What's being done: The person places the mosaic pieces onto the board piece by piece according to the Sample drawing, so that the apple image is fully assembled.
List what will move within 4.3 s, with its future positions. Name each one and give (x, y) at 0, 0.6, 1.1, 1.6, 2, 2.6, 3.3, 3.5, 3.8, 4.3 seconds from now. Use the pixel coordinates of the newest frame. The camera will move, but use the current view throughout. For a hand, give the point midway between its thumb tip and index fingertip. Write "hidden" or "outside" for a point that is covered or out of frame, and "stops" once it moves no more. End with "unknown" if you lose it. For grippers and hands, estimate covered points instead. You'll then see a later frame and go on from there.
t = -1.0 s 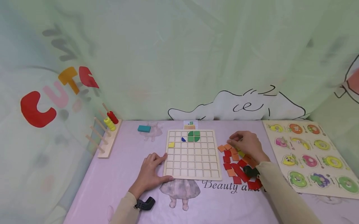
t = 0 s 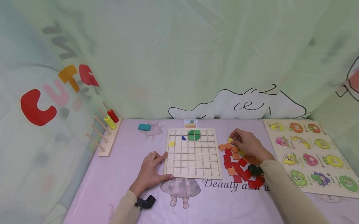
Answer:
yellow mosaic tile: (240, 145) (240, 145) (240, 144) (237, 140) (220, 135) (178, 143) stops
right hand: (238, 140) (248, 146) (247, 140) (244, 137) (229, 136) (187, 143) (188, 144) (192, 142) (214, 137) (242, 142)

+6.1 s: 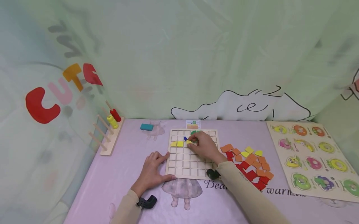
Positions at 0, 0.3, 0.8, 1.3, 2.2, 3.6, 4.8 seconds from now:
yellow mosaic tile: (250, 150) (250, 150) (250, 150) (250, 150) (248, 151) (241, 146) (193, 144)
right hand: (196, 143) (195, 145) (194, 145) (214, 142) (256, 151) (247, 147) (203, 142)

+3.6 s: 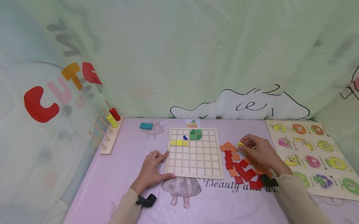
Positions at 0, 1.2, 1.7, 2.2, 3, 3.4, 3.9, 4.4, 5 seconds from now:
yellow mosaic tile: (241, 144) (192, 143) stops
yellow mosaic tile: (244, 151) (244, 151) (244, 151) (244, 151) (244, 151) (242, 149) (235, 137) (204, 140) (199, 143)
right hand: (246, 146) (202, 141) (203, 143) (222, 138) (250, 149) (250, 149) (243, 133) (212, 140) (209, 143)

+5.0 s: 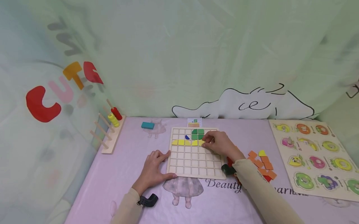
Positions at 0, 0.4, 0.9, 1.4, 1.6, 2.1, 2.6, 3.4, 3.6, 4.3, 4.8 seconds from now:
yellow mosaic tile: (262, 153) (262, 153) (263, 153) (263, 152) (260, 147) (233, 137) (210, 142) stops
right hand: (211, 143) (218, 139) (263, 148) (268, 154) (265, 148) (239, 137) (217, 143) (218, 144) (227, 141) (242, 150) (242, 152)

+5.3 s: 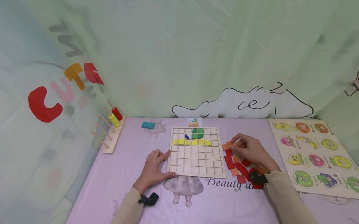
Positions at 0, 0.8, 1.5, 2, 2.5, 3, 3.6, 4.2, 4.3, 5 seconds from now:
orange mosaic tile: (232, 146) (209, 148) stops
orange mosaic tile: (228, 144) hidden hidden (230, 144) (231, 142) (212, 153) (209, 155) stops
right hand: (238, 145) (217, 149) (227, 143) (238, 144) (238, 141) (220, 153) (219, 156) (234, 145) (233, 146) (227, 140)

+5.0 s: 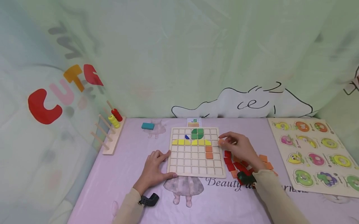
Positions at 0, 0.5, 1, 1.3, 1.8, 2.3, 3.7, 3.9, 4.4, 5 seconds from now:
orange mosaic tile: (221, 142) (204, 147) (201, 148) stops
orange mosaic tile: (236, 159) (236, 159) (236, 159) (236, 159) (236, 159) (236, 159) (236, 159) (235, 158) (234, 150) (207, 152)
right hand: (227, 139) (213, 147) (210, 148) (210, 147) (207, 148) (214, 146) (244, 155) (241, 157) (238, 147) (216, 152)

